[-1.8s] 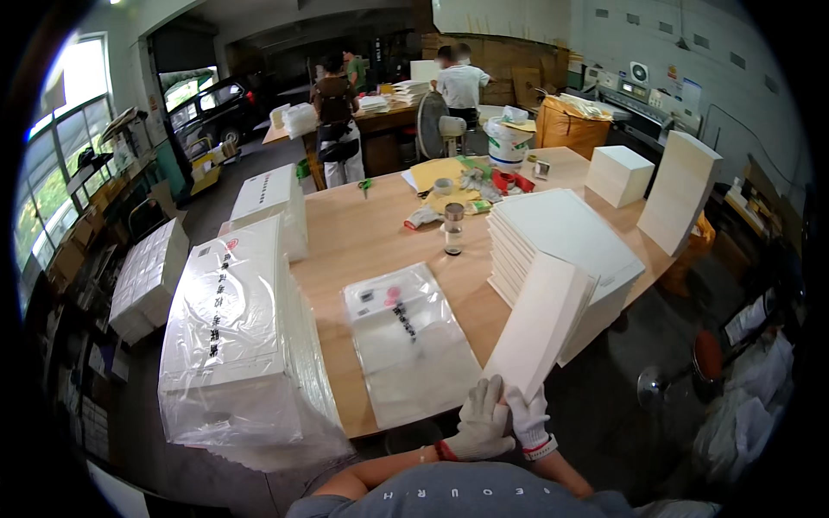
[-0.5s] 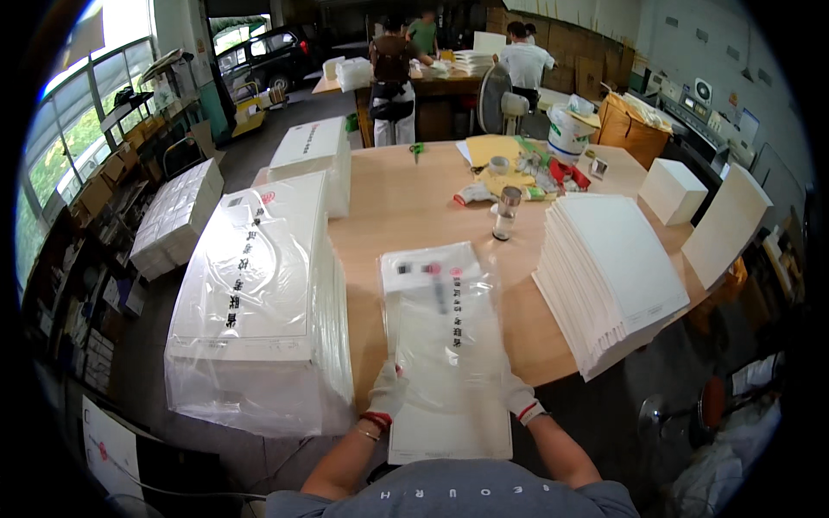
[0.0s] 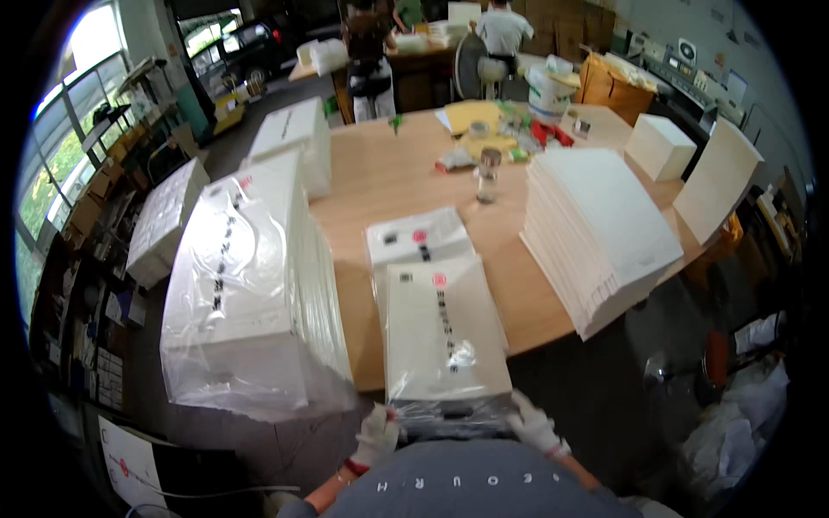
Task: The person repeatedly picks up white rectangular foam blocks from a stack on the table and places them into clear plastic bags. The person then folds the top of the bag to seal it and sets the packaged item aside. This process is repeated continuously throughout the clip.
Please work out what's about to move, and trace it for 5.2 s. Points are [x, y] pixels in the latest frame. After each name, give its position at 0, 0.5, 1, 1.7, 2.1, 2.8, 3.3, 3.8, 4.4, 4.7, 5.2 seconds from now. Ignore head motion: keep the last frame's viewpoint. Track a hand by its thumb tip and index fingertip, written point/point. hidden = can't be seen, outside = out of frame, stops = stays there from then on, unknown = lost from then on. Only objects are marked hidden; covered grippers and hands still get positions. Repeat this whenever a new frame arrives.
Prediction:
white rectangular paper pad: [444, 332] [366, 260] [231, 242] stops
clear printed plastic bag: [444, 337] [361, 277] [231, 257] [228, 248] stops
white rectangular paper pad: [611, 210] [611, 210] [611, 210] [611, 210] [611, 210] [611, 210] [628, 210] [574, 304] [484, 327] [451, 332] [447, 357]
clear printed plastic bag: [420, 243] [420, 243] [420, 243] [434, 283] [438, 283] [440, 282] [438, 292] [438, 292] [459, 288] [439, 287] [447, 347]
left hand: [394, 422]/[395, 420] [325, 428]/[330, 421] [262, 398]/[264, 388] [448, 326]/[442, 329] [443, 311]/[442, 311] [461, 280]/[453, 256] [540, 339]/[549, 319] [523, 389]/[527, 343] [503, 338]/[507, 322] [441, 331]/[440, 319] [407, 415]/[401, 412]
right hand: [510, 420]/[511, 401] [443, 349]/[432, 342] [361, 396]/[350, 384] [455, 336]/[449, 340] [456, 312]/[453, 317] [494, 322]/[492, 311] [622, 277]/[623, 270] [563, 355]/[570, 335] [495, 355]/[505, 340] [493, 305]/[503, 299] [497, 407]/[500, 386]

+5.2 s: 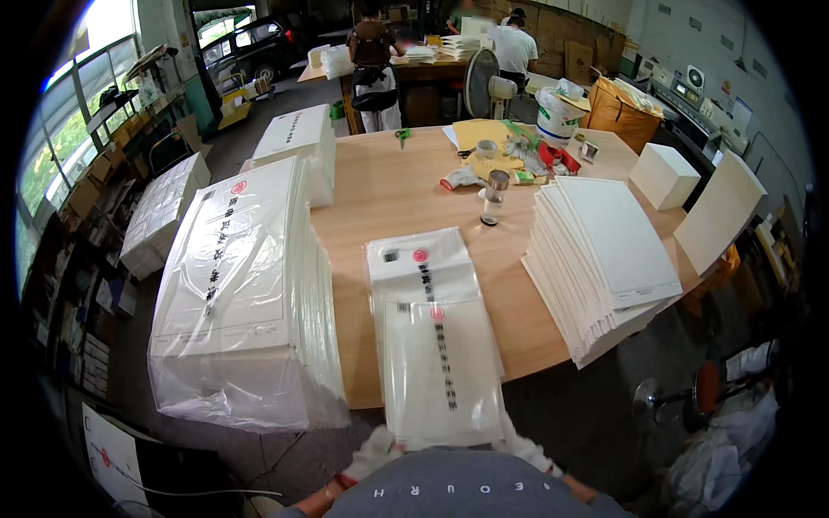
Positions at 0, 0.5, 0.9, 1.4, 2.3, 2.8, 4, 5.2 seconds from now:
white rectangular paper pad: [442, 378] [437, 363] [280, 238] [234, 250] stops
clear printed plastic bag: [442, 369] [438, 367] [279, 254] [231, 256] stops
white rectangular paper pad: [619, 240] [619, 240] [619, 240] [619, 240] [619, 240] [619, 240] [570, 346] [445, 378]
clear printed plastic bag: [421, 272] [421, 272] [421, 272] [421, 272] [441, 296] [458, 304] [439, 330] [436, 347]
left hand: [398, 433]/[393, 430] [425, 428]/[424, 426] [182, 400]/[198, 396] [362, 414]/[363, 407] [431, 301]/[437, 296] [454, 317]/[448, 295] [473, 362]/[464, 324] [399, 411]/[392, 409]
right hand: [488, 429]/[491, 409] [500, 421]/[493, 417] [384, 354]/[367, 347] [416, 420]/[409, 413] [455, 349]/[459, 333] [555, 337]/[555, 322] [543, 396]/[556, 378] [491, 418]/[493, 403]

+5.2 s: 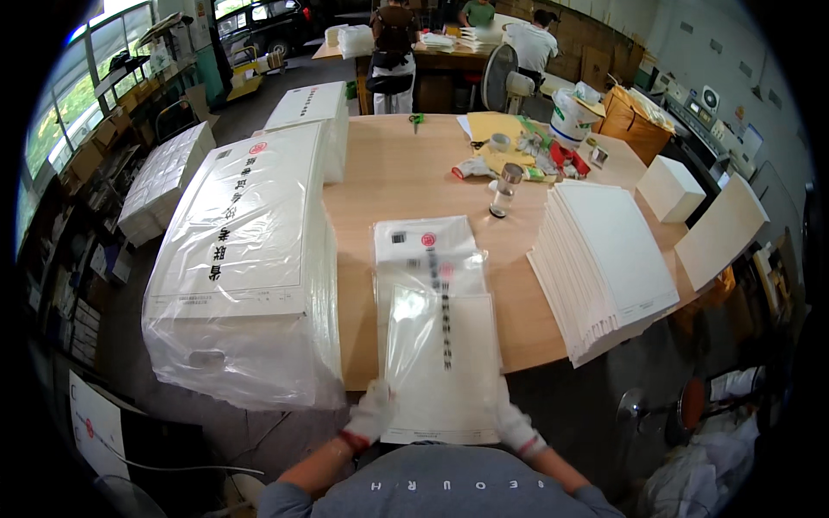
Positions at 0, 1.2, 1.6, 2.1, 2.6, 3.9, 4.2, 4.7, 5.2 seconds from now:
white rectangular paper pad: [442, 366] [237, 211] [234, 218] stops
clear printed plastic bag: [438, 334] [231, 221] stops
white rectangular paper pad: [619, 249] [619, 249] [619, 249] [619, 249] [619, 249] [564, 342] [572, 352] [498, 384] [452, 347]
clear printed plastic bag: [422, 241] [422, 241] [422, 241] [437, 294] [440, 293] [440, 306] [439, 302] [440, 289] [452, 302]
left hand: [395, 397]/[387, 395] [144, 331]/[146, 318] [426, 380]/[424, 375] [443, 327]/[434, 333] [457, 279]/[460, 267] [511, 418]/[517, 374] [475, 350]/[477, 333] [490, 311]/[500, 296] [464, 348]/[476, 334]
right hand: [485, 410]/[487, 395] [300, 363]/[286, 357] [444, 419]/[440, 413] [452, 338]/[444, 341] [436, 326]/[434, 314] [534, 388]/[542, 371] [551, 396]/[566, 378] [509, 407]/[510, 396] [494, 326]/[513, 314]

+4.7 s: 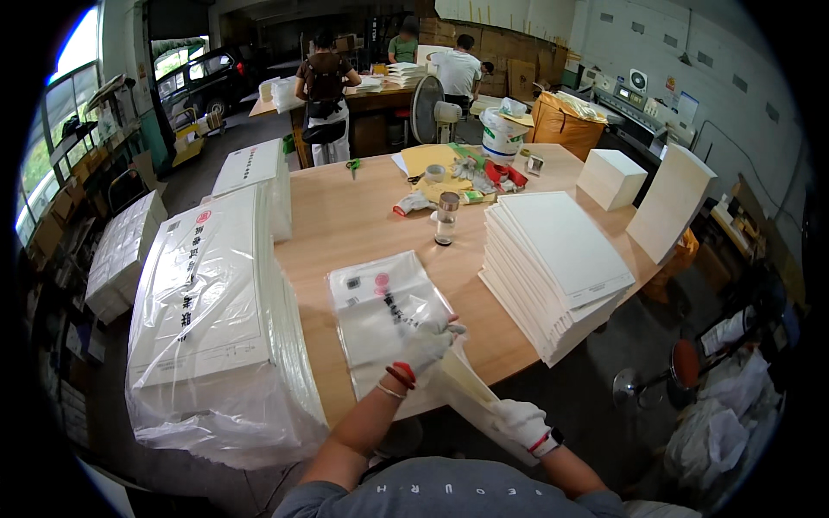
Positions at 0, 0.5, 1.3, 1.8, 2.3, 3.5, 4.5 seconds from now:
white rectangular paper pad: [477, 399] [426, 375] [425, 397] [423, 379] [268, 281] [199, 283] [199, 283]
clear printed plastic bag: [399, 324] [415, 333] [419, 377] [424, 384] [268, 295] [196, 290] [196, 290]
clear printed plastic bag: hidden [368, 299] [368, 299] [368, 299] [368, 299] [393, 334] [405, 329]
left hand: [451, 334]/[458, 318] [437, 374]/[445, 359] [384, 435]/[376, 434] [387, 461]/[388, 460] [197, 457]/[204, 429] [404, 356]/[402, 361] [456, 350]/[453, 330]
right hand: [493, 418]/[492, 408] [461, 347]/[477, 332] [478, 425]/[478, 406] [503, 446]/[504, 429] [377, 369]/[358, 368] [423, 371]/[423, 377] [581, 289]/[586, 279]

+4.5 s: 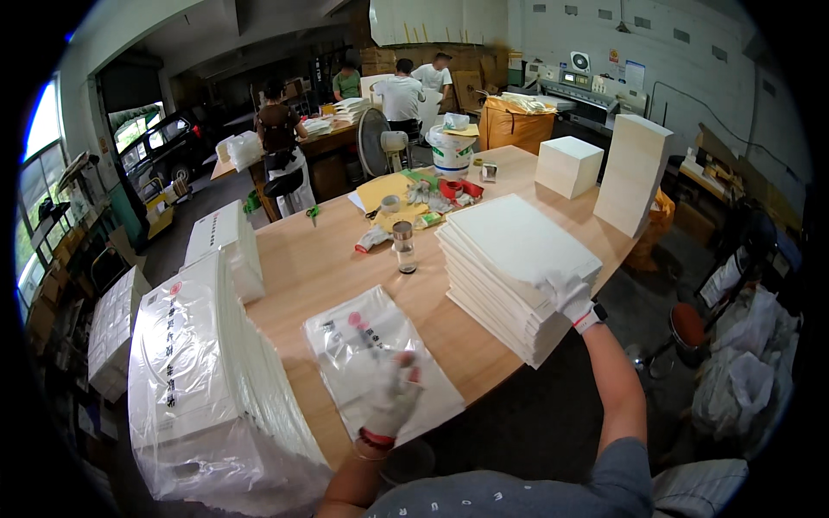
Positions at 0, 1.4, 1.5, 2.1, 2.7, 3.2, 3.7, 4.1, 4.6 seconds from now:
white rectangular paper pad: [525, 243] [463, 412] [457, 406] [417, 418] [408, 392] [372, 380] [175, 354] stops
clear printed plastic bag: [381, 363] [384, 352] [388, 351] [401, 361] [409, 397] [376, 387] [174, 361] stops
clear printed plastic bag: hidden hidden hidden [329, 327] [329, 327] [329, 327] [329, 327] [329, 327] [368, 359]
left hand: [420, 375]/[412, 357] [431, 359]/[437, 353] [441, 371]/[447, 363] [368, 404]/[361, 403] [381, 476]/[374, 478] [369, 475]/[365, 473] [159, 477]/[163, 471] [409, 418]/[402, 416] [374, 376]/[378, 381]
right hand: [539, 288]/[544, 277] [475, 419]/[474, 411] [469, 415]/[467, 405] [452, 383]/[459, 363] [484, 448]/[489, 439] [434, 430]/[419, 428] [275, 456]/[266, 457] [444, 448]/[439, 448] [404, 392]/[408, 387]

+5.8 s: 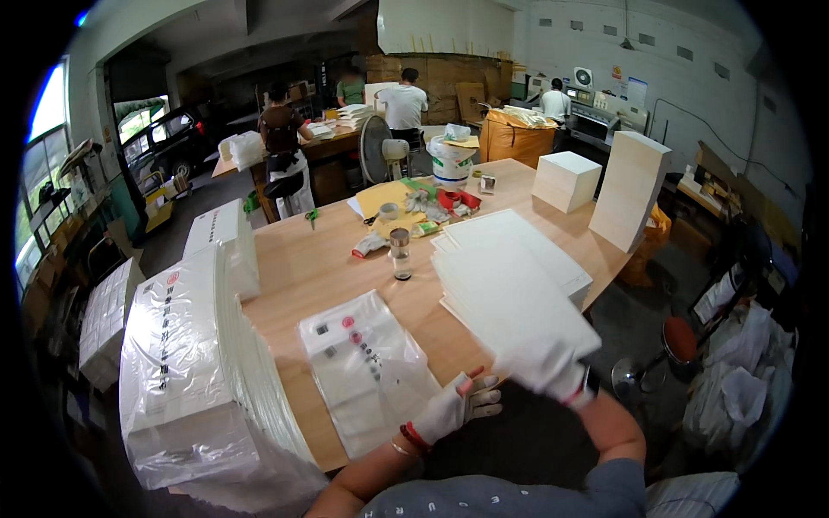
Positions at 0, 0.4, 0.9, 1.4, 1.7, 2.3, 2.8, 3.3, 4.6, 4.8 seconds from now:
white rectangular paper pad: [516, 300] [502, 362] [452, 415] [414, 406] [410, 419] [416, 427] [387, 393] [169, 331] stops
clear printed plastic bag: [370, 369] [370, 369] [367, 360] [382, 368] [392, 388] [416, 429] [388, 400] [168, 339] stops
left hand: [480, 383]/[489, 379] [479, 433]/[473, 404] [416, 383]/[404, 363] [400, 408]/[399, 393] [363, 430]/[356, 430] [392, 501]/[389, 502] [377, 477]/[376, 474] [113, 447]/[113, 423] [284, 496]/[271, 482] [394, 462]/[390, 453]
right hand: [516, 369]/[514, 355] [524, 389]/[517, 374] [492, 439]/[483, 427] [439, 375]/[447, 357] [458, 418]/[454, 395] [476, 483]/[467, 466] [439, 444]/[431, 437] [239, 438]/[243, 443] [366, 482]/[365, 474] [442, 477]/[441, 471]

